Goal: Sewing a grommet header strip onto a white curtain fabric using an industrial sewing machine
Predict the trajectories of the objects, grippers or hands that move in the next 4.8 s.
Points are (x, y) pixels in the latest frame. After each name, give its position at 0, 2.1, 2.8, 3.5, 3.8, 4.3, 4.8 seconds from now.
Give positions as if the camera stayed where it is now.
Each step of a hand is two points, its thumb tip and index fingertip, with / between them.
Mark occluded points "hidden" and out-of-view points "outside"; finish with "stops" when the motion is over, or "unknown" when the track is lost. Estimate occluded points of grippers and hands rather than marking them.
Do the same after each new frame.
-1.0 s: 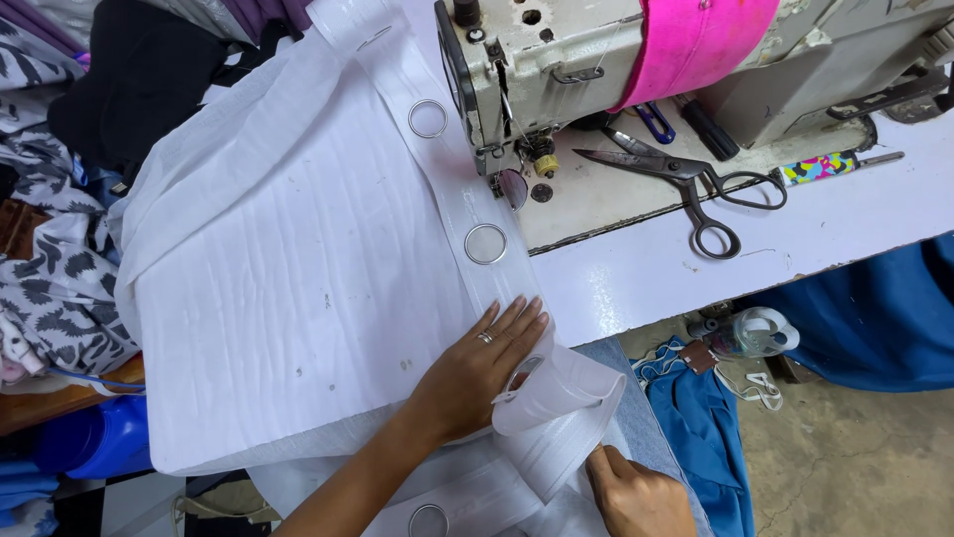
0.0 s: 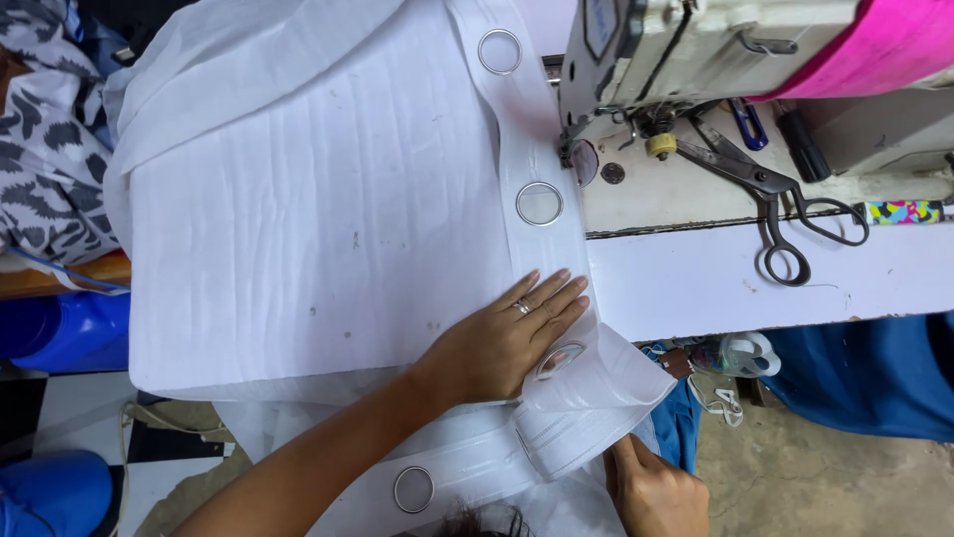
white sheer curtain fabric: (313, 224) (312, 245) (313, 232) (338, 214) (307, 197) (333, 217) (321, 237)
white grommet header strip: (547, 254) (552, 198) (552, 198) (540, 244) (490, 220) (560, 250) (538, 239)
left hand: (565, 358)/(588, 303) (179, 266)/(102, 230) (179, 135)/(98, 95) (508, 356)/(582, 316) (432, 242)/(472, 232) (571, 364)/(600, 328) (531, 349)/(575, 322)

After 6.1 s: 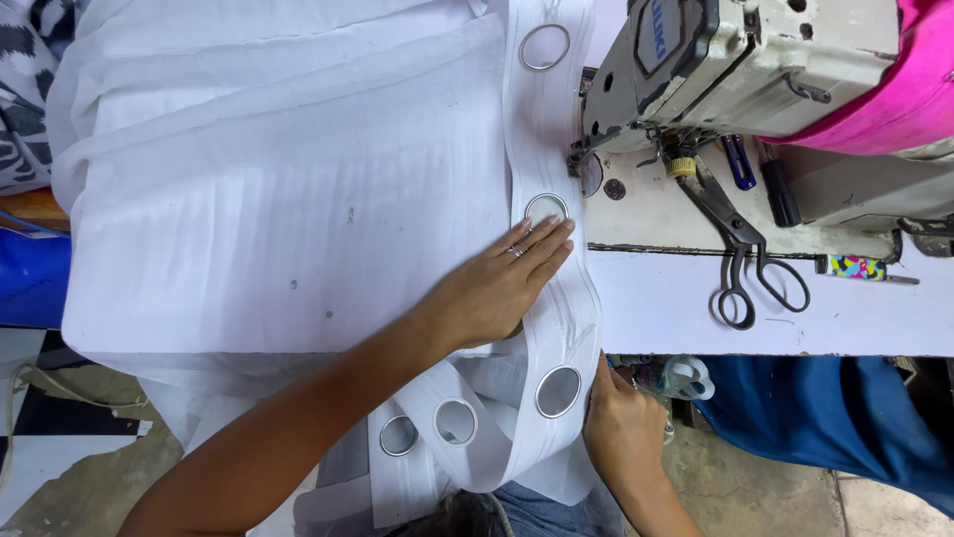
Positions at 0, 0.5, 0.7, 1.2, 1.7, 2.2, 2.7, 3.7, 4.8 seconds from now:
white sheer curtain fabric: (298, 216) (286, 212) (286, 214) (311, 237) (326, 230) (319, 202) (345, 205) (344, 220) (311, 224)
white grommet header strip: (544, 186) (539, 162) (539, 147) (567, 214) (567, 214) (564, 238) (536, 301) (566, 280) (549, 222)
left hand: (522, 279)/(572, 246) (514, 250)/(567, 214) (513, 245)/(565, 207) (220, 337)/(129, 282) (208, 101)/(191, 67) (452, 292)/(548, 305) (608, 364)/(638, 298) (551, 360)/(603, 340) (520, 305)/(584, 270)
right hand: (606, 388)/(595, 345) (605, 353)/(598, 335) (605, 349)/(595, 315) (544, 451)/(547, 453) (592, 472)/(589, 483) (581, 503)/(591, 450) (592, 523)/(592, 461) (571, 529)/(575, 521) (585, 466)/(587, 405)

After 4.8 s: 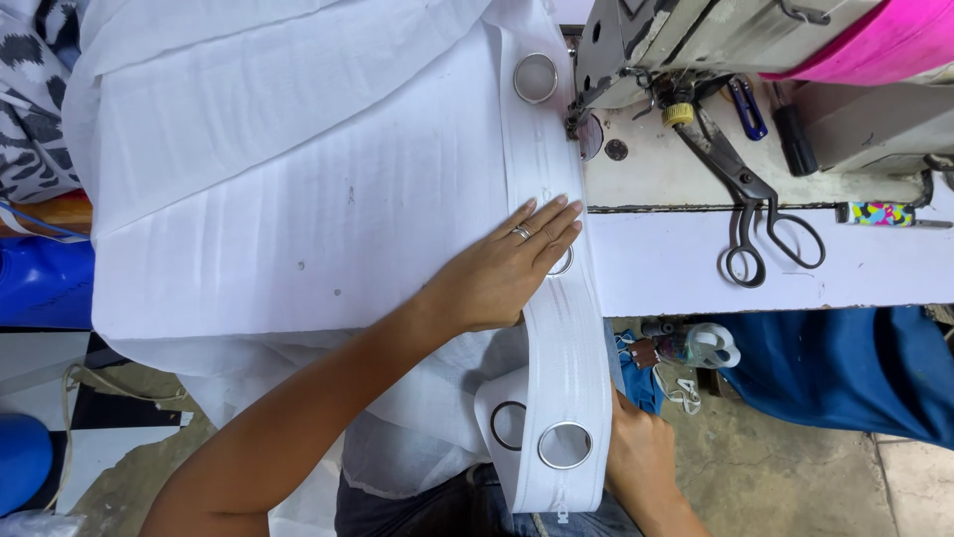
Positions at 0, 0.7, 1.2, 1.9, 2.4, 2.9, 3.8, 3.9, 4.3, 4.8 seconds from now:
white sheer curtain fabric: (313, 201) (303, 195) (309, 205) (335, 201) (319, 194) (316, 186) (337, 183) (328, 180) (327, 180) (315, 170)
white grommet header strip: (543, 179) (534, 135) (536, 176) (536, 176) (570, 203) (556, 237) (557, 212) (556, 216) (554, 199) (551, 168)
left hand: (521, 267)/(582, 226) (514, 224)/(574, 179) (393, 280)/(320, 232) (190, 50)/outside (507, 288)/(632, 304) (511, 263)/(507, 278) (559, 336)/(600, 295) (561, 334)/(604, 292) (551, 325)/(582, 284) (552, 285)/(590, 240)
right hand: (598, 425)/(598, 365) (601, 385)/(608, 322) (590, 366)/(616, 318) unknown

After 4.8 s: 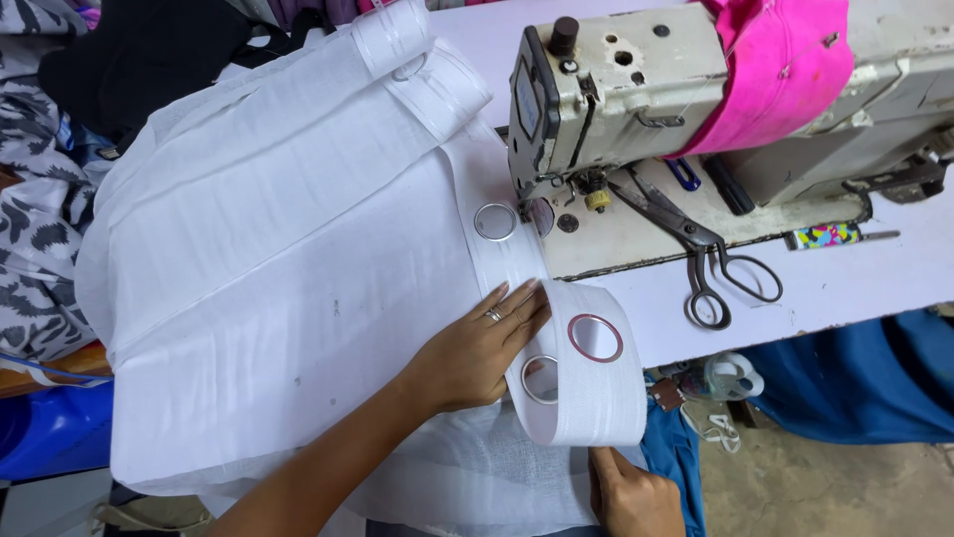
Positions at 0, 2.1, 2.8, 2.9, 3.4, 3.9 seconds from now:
white sheer curtain fabric: (298, 291) (318, 332) (324, 345) (305, 331) (323, 331) (332, 328)
white grommet header strip: (504, 254) (502, 252) (459, 258) (470, 268) (505, 261) (502, 260)
left hand: (525, 359)/(551, 312) (165, 317)/(110, 287) (462, 328)/(468, 276) (485, 352)/(475, 311) (535, 408)/(580, 378) (549, 414)/(577, 379)
right hand: (610, 468)/(591, 432) outside/(623, 491) outside outside outside/(607, 518) outside/(601, 510)

